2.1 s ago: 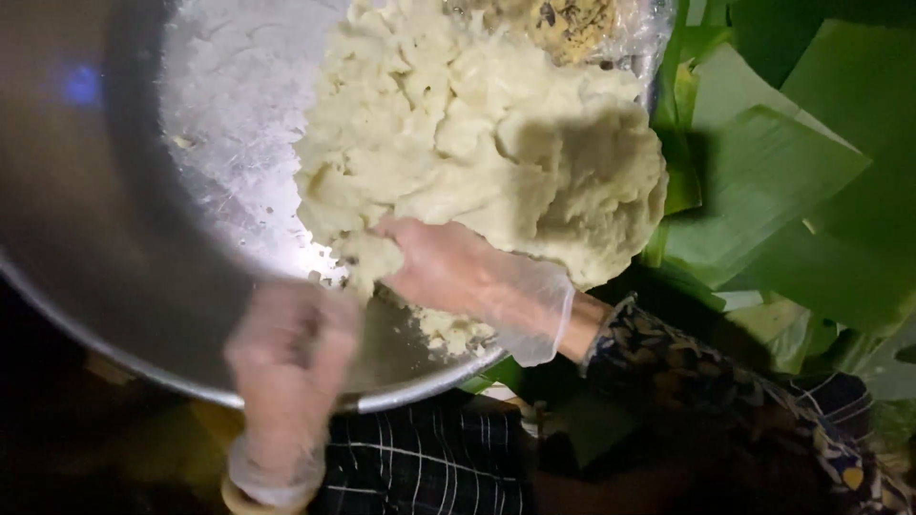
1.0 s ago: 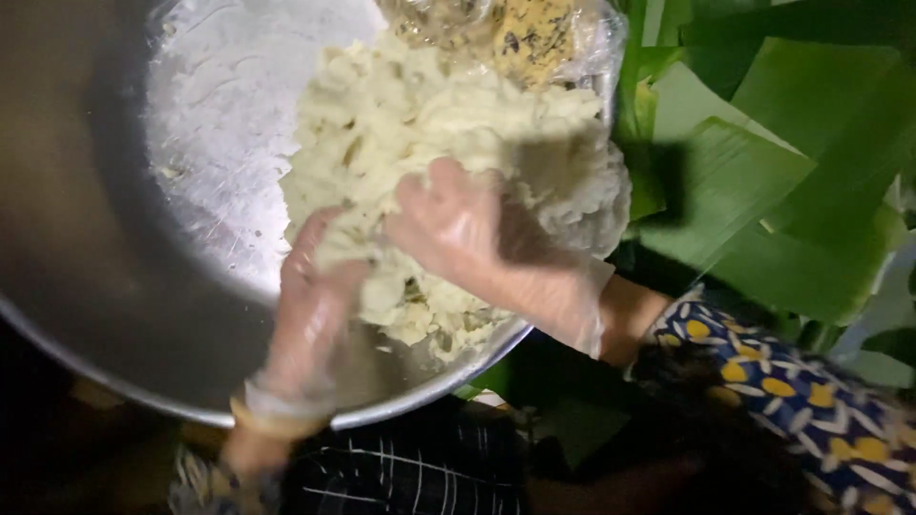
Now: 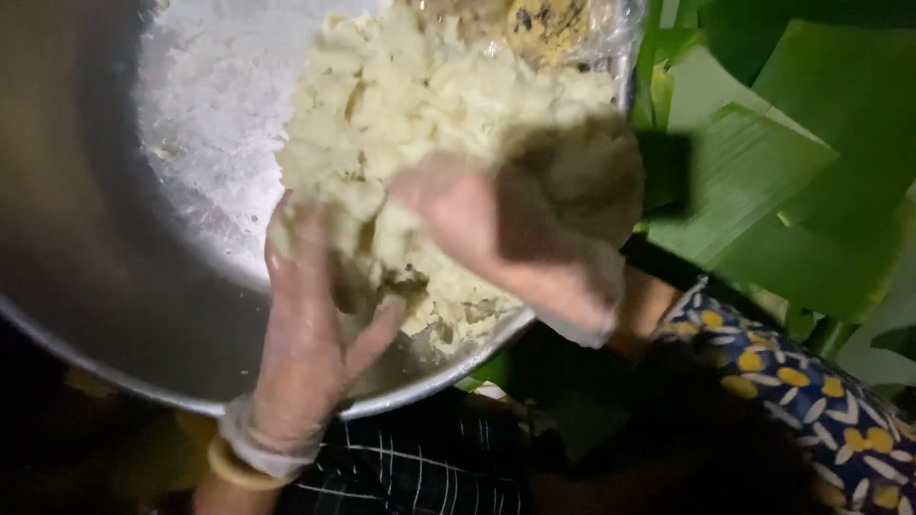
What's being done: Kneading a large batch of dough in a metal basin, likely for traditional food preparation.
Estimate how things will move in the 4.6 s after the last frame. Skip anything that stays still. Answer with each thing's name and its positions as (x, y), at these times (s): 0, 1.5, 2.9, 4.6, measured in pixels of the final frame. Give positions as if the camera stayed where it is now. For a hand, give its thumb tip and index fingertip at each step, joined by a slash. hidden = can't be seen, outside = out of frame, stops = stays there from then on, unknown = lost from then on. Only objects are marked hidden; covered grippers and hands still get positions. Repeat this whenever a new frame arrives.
left hand: (380, 285)/(340, 203) (369, 246)/(373, 242) (515, 309)/(540, 297) (363, 347)/(420, 289)
right hand: (411, 216)/(405, 233) (437, 256)/(418, 222) (460, 276)/(402, 200) (422, 212)/(419, 217)

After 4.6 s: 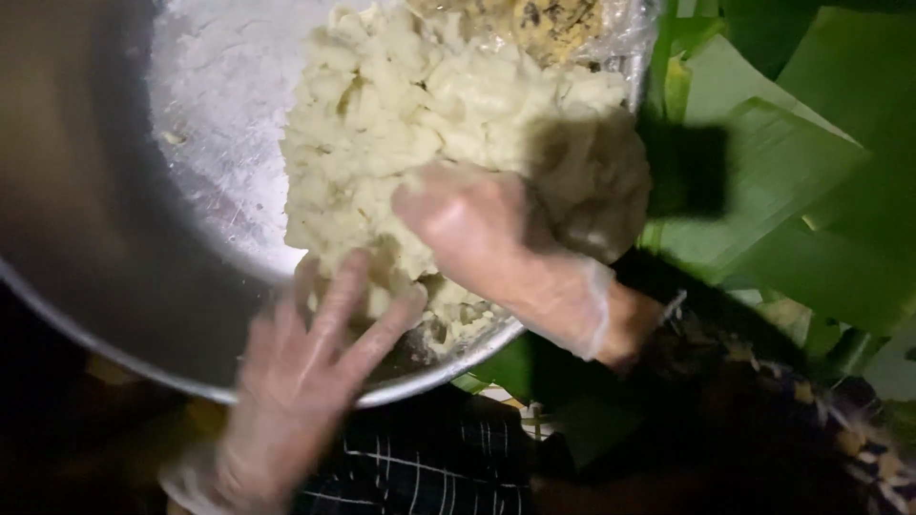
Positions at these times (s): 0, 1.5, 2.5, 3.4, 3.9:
left hand: (358, 339)/(414, 279) (367, 186)/(364, 169) (362, 122)/(376, 107) (355, 113)/(328, 119) (482, 268)/(426, 195)
right hand: (425, 203)/(421, 208) (461, 257)/(323, 221) (388, 274)/(334, 166) (428, 357)/(417, 271) (423, 112)/(419, 112)

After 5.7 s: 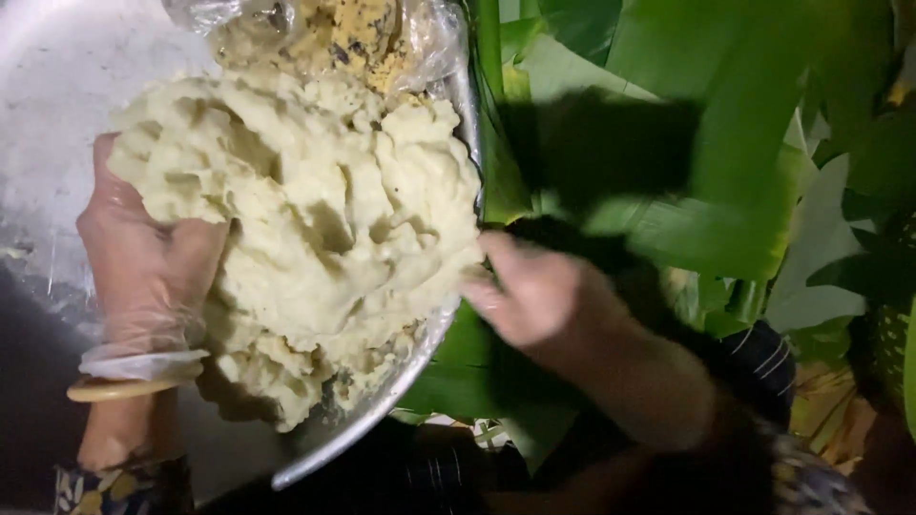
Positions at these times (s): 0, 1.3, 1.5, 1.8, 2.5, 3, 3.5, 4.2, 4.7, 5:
pale dough mass: (308, 236) (300, 231) (277, 236) (284, 234) (270, 253) (289, 260) (247, 300) (256, 276) (223, 298) (203, 289)
left hand: (201, 224)/(165, 143) (186, 216)/(218, 187) (221, 235)/(229, 225) (277, 218)/(255, 148) (289, 330)/(262, 274) (230, 311)/(215, 248) (296, 304)/(283, 267) (130, 245)/(155, 231) (135, 340)/(163, 278) (281, 359)/(208, 275)
right hand: (469, 278)/(482, 241) (397, 346)/(319, 306) (433, 274)/(392, 228) (374, 277)/(347, 271) (439, 309)/(389, 279) (408, 308)/(420, 313) (370, 407)/(343, 390) (235, 339)/(263, 335) (209, 315)/(97, 279) (236, 275)/(246, 255)

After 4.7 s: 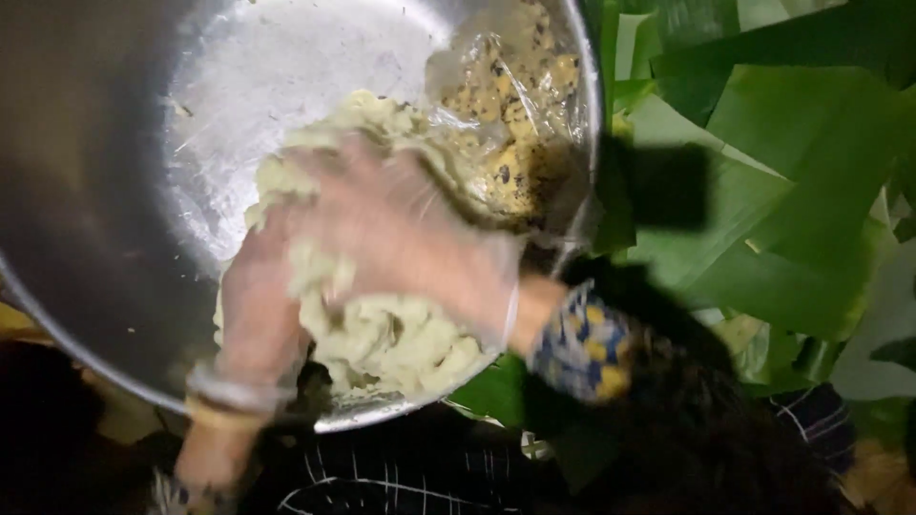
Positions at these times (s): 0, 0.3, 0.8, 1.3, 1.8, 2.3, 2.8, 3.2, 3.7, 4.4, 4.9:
pale dough mass: (358, 257) (357, 242) (394, 245) (368, 244) (399, 241) (404, 242) (374, 243) (370, 239) (399, 230) (371, 241) (383, 237)
left hand: (284, 276)/(318, 230) (401, 316)/(382, 226) (334, 195)/(400, 138) (475, 377)/(412, 298) (362, 169)/(427, 149) (372, 225)/(333, 158) (412, 336)/(401, 352) (372, 369)/(382, 341) (344, 163)/(379, 146) (395, 311)/(395, 252) (332, 167)/(336, 151)
right hand: (346, 268)/(277, 218) (379, 239)/(385, 226) (436, 352)/(419, 310) (414, 201)/(371, 169) (405, 328)/(405, 336) (380, 239)/(386, 193) (413, 271)/(428, 235) (490, 276)/(375, 247) (366, 319)/(374, 266) (403, 255)/(405, 235) (367, 292)/(291, 210)

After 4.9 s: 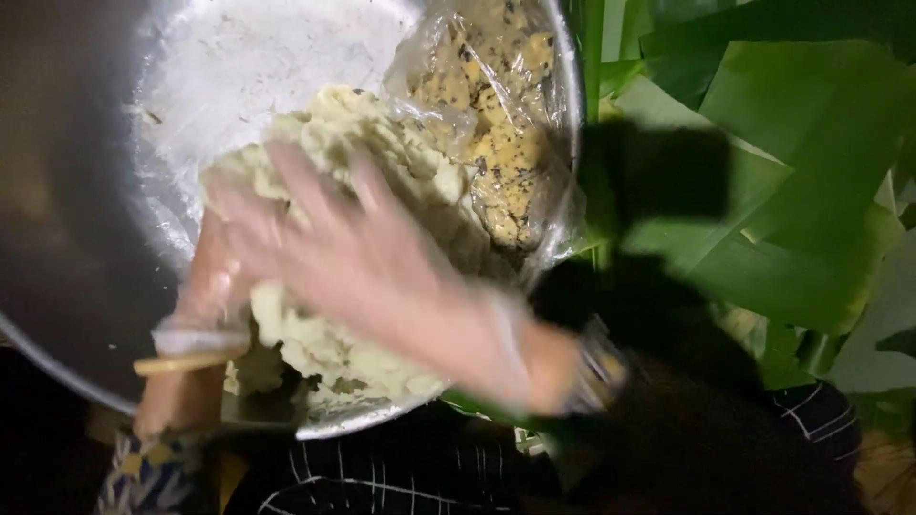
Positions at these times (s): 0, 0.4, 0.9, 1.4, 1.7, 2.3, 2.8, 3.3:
plastic bag of yellow filling: (487, 122) (487, 122) (487, 122) (487, 122) (487, 122) (487, 122) (488, 115) (528, 107)
left hand: (289, 173)/(295, 154) (371, 355)/(326, 279) (312, 190)/(332, 200) (316, 338)/(315, 318) (241, 198)/(253, 181) (362, 257)/(328, 182) (428, 295)/(422, 292) (491, 324)/(480, 249)
right hand: (339, 301)/(246, 224) (354, 172)/(340, 154) (341, 343)/(297, 308) (364, 222)/(374, 195) (403, 404)/(378, 317) (315, 364)/(302, 345) (557, 241)/(562, 255) (565, 270)/(635, 183)

